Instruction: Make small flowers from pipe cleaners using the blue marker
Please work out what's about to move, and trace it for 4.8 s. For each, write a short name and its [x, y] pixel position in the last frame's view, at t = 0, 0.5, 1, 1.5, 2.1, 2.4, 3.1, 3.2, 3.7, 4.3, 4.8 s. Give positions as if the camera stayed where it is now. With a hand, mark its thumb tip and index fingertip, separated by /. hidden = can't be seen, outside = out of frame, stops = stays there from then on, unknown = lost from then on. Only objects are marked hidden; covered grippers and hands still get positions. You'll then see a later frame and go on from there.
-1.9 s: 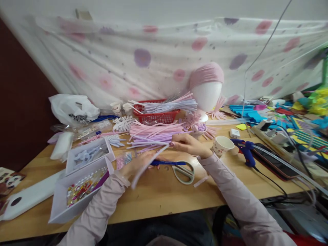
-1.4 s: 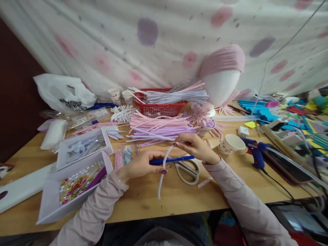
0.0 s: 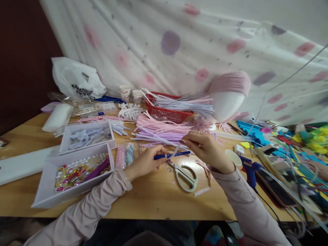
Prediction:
blue marker: [172, 155] [165, 141] [170, 157] [165, 143] [168, 145] [167, 151] [169, 147] [169, 150] [173, 149] [175, 153] [178, 154]
pale lavender pipe cleaner: [172, 154] [164, 145] [168, 156] [164, 147] [165, 148] [165, 153] [165, 150] [166, 152] [172, 149] [174, 154] [180, 153]
left hand: [169, 159]/[168, 155] [164, 148]/[162, 141] [169, 161]/[168, 156] [163, 149]/[164, 141] [165, 152]/[168, 144] [165, 155]/[173, 149] [167, 152]/[172, 145] [168, 155]/[174, 148] [172, 153]/[170, 148] [168, 157]/[167, 152] [171, 162]/[166, 151]
right hand: [183, 144]/[181, 149] [174, 149]/[171, 152] [178, 149]/[175, 152] [172, 161]/[174, 166] [174, 146]/[173, 152] [176, 154]/[176, 159] [172, 154]/[170, 161] [174, 150]/[168, 157] [179, 145]/[176, 152] [173, 155]/[173, 153] [176, 155]/[175, 155]

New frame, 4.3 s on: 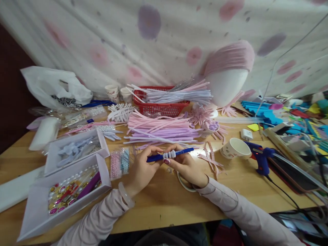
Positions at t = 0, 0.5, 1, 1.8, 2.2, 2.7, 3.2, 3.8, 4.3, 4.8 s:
blue marker: [170, 154] [173, 156] [173, 154] [153, 151] [168, 159] hidden hidden [166, 146] stops
pale lavender pipe cleaner: [170, 155] [176, 154] [174, 152] [193, 135] [186, 152] [178, 160] [170, 149] [177, 156] [175, 159] [173, 161]
left hand: [165, 159]/[162, 153] [167, 165]/[160, 153] [164, 162]/[164, 156] [145, 160]/[149, 154] [168, 164]/[173, 153] [176, 167]/[179, 151] [165, 152]/[168, 149] [165, 157]/[181, 148] [170, 160]/[173, 153] [169, 160]/[175, 160]
right hand: [166, 158]/[168, 154] [169, 158]/[171, 156] [168, 159]/[167, 153] [188, 137]/[185, 141] [185, 164]/[171, 147] [179, 164]/[163, 150] [176, 151]/[162, 146] [171, 155]/[176, 166] [172, 160]/[170, 165] [173, 162]/[172, 172]

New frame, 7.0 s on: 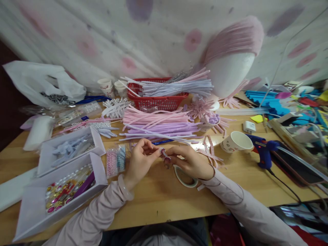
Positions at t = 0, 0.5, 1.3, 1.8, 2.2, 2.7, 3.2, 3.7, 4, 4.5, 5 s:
pale lavender pipe cleaner: [165, 155] [167, 158] [170, 160] [170, 159] [169, 159] [171, 161] [170, 162] [166, 154] [165, 156] [165, 157] [168, 157]
left hand: [162, 150]/[151, 149] [165, 153]/[151, 151] [170, 157]/[155, 158] [169, 159]/[155, 155] [168, 158]/[153, 154] [168, 160]/[159, 156] [168, 160]/[157, 155] [166, 155]/[154, 151] [166, 158]/[155, 151] [166, 160]/[157, 154] [170, 158]/[161, 154]
right hand: [168, 158]/[164, 160] [166, 162]/[168, 165] [163, 167]/[167, 161] [162, 164]/[171, 163] [165, 164]/[173, 167] [171, 156]/[180, 169] [173, 151]/[183, 165] [170, 154]/[171, 146] [166, 158]/[168, 158] [173, 158]/[170, 161] [172, 154]/[166, 153]

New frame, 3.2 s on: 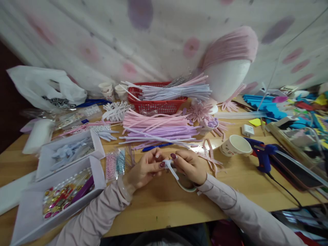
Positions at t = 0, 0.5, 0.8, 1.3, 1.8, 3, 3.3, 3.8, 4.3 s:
pale lavender pipe cleaner: [170, 165] [165, 157] [164, 160] [165, 160] [167, 160] [166, 162] [166, 156] [164, 155] [163, 157]
left hand: [167, 164]/[156, 158] [166, 158]/[154, 154] [166, 162]/[154, 155] [165, 164]/[156, 157] [170, 162]/[161, 157] [166, 163]/[162, 167] [168, 157]/[164, 160] [167, 156]/[163, 155] [164, 158]/[163, 157]
right hand: [173, 155]/[182, 169] [169, 158]/[170, 150] [166, 161]/[167, 161] [172, 161]/[170, 164] [171, 158]/[165, 157] [175, 160]/[167, 159] [172, 155]/[167, 153] [170, 159]/[165, 157] [169, 161]/[170, 164]

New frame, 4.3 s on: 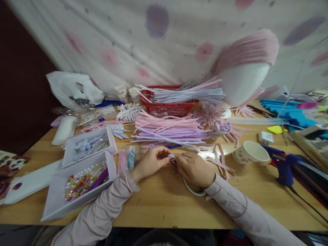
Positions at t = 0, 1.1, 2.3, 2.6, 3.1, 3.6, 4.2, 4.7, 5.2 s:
left hand: [173, 159]/[172, 158] [171, 156]/[175, 154] [171, 158]/[172, 148] [172, 158]/[173, 148] [171, 157]/[169, 148] [169, 158]/[174, 154] [173, 160]/[171, 162] [173, 158]/[173, 168] [172, 155]/[172, 162]
right hand: [178, 163]/[178, 166] [178, 158]/[174, 153] [179, 156]/[175, 153] [177, 158]/[175, 153] [178, 157]/[175, 153] [176, 159]/[176, 158] [177, 159]/[177, 161] [179, 162]/[174, 159] [179, 161]/[173, 155]

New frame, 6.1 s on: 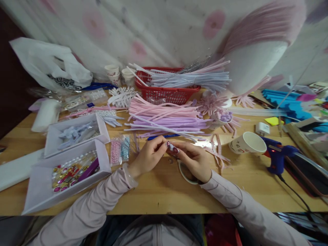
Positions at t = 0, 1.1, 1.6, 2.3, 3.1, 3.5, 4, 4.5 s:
pale lavender pipe cleaner: [171, 146] [173, 147] [173, 148] [176, 150] [184, 147] [179, 150] [179, 146] [177, 146]
left hand: [169, 143]/[168, 151] [168, 151]/[171, 153] [169, 150]/[167, 152] [174, 155]/[172, 161] [185, 148]/[181, 157] [178, 148]/[178, 155] [175, 144]/[177, 153] [174, 143]/[174, 152]
right hand: [175, 150]/[169, 146] [176, 150]/[170, 144] [174, 148]/[172, 147] [177, 145]/[178, 156] [189, 144]/[183, 147] [186, 144]/[185, 141] [185, 150]/[177, 141] [183, 153]/[173, 141]

